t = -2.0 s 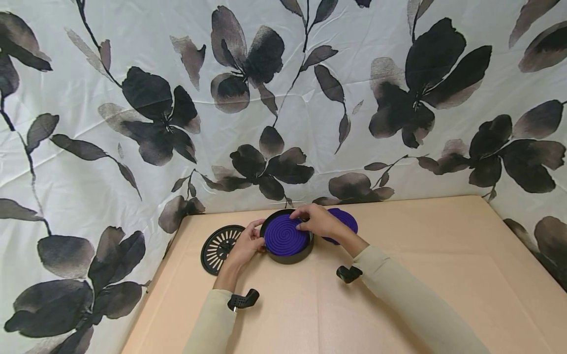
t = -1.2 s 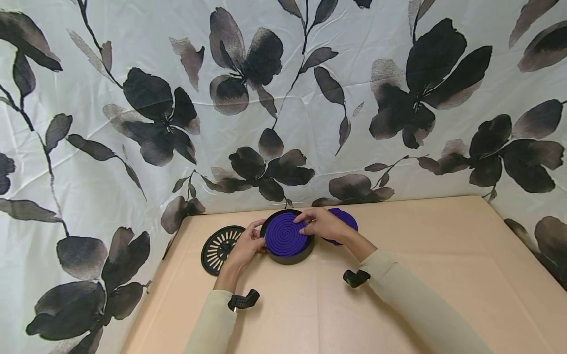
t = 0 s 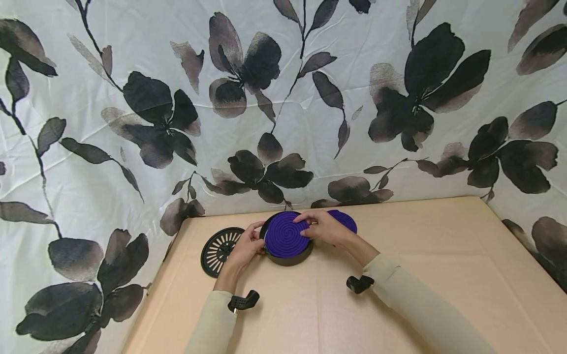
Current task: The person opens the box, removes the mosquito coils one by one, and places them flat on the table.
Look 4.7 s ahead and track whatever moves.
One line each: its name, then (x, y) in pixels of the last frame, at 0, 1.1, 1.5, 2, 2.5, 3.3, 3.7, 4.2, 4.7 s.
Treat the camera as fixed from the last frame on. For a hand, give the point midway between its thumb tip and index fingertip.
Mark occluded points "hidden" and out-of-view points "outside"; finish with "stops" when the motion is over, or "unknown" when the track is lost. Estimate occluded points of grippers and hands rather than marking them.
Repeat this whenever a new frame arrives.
purple mosquito coil: (288, 234) (306, 228) (315, 227) (324, 234) (332, 238) (340, 225) (344, 224) (344, 227) (343, 230)
right hand: (296, 229) (316, 221) (324, 220) (334, 226) (342, 229) (351, 214) (355, 214) (355, 217) (356, 222)

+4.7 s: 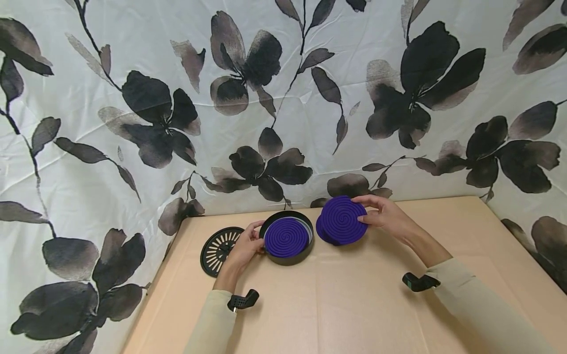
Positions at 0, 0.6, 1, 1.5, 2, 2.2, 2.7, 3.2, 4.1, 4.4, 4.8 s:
purple mosquito coil: (344, 219) (345, 219) (350, 218) (356, 217) (363, 218) (366, 218) (371, 221) (377, 220) (382, 218) stops
right hand: (355, 211) (356, 211) (361, 209) (366, 208) (374, 209) (376, 210) (382, 212) (387, 211) (392, 209) (394, 209) (398, 214)

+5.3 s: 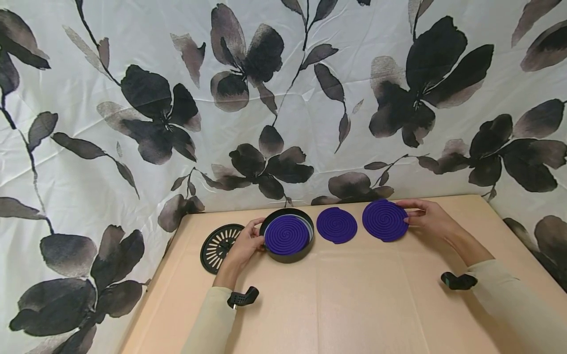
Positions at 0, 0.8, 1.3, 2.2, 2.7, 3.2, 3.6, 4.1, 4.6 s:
right hand: (402, 213) (401, 212) (401, 213) (393, 210) (380, 210) (366, 211) (358, 211) (345, 212) (329, 213)

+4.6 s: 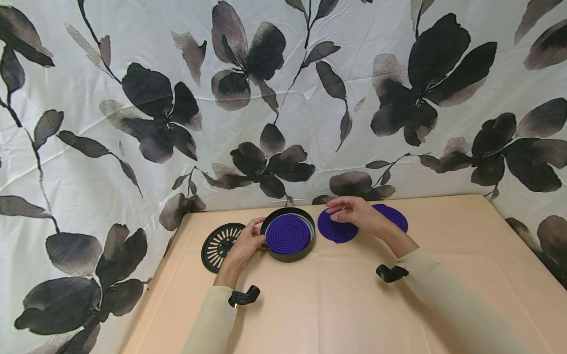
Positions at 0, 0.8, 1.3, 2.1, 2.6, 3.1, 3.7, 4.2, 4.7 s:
purple mosquito coil: (288, 234) (288, 234) (288, 234) (288, 233) (288, 231) (288, 231) (289, 230) (303, 223) (323, 221)
right hand: (330, 212) (312, 215) (302, 219) (293, 223) (292, 219) (293, 225) (298, 225) (313, 217) (334, 214)

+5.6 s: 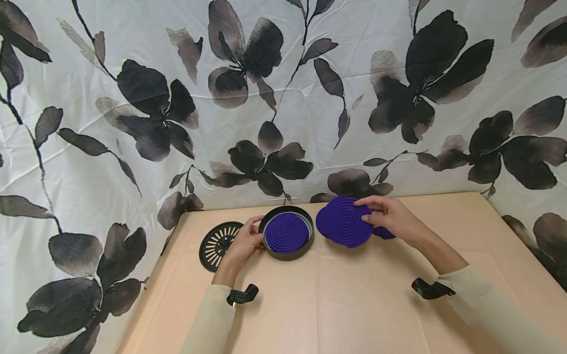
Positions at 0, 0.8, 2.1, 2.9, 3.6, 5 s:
purple mosquito coil: (347, 220) (374, 207) (398, 212) (410, 204) (420, 205) (431, 209)
right hand: (359, 212) (385, 200) (412, 201) (424, 196) (434, 197) (446, 199)

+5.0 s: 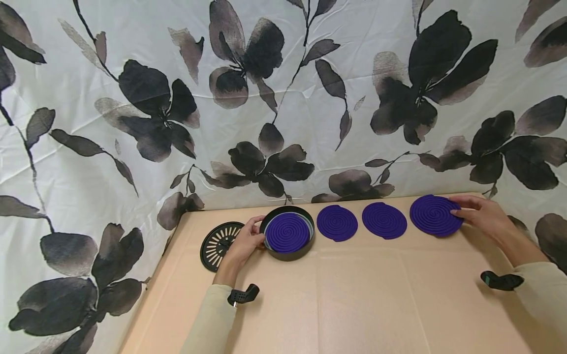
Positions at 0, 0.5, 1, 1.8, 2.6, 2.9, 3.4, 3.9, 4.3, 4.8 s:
right hand: (451, 205) (452, 206) (443, 204) (414, 197) (380, 198) (367, 199) (350, 201) (332, 202) (319, 205) (306, 211)

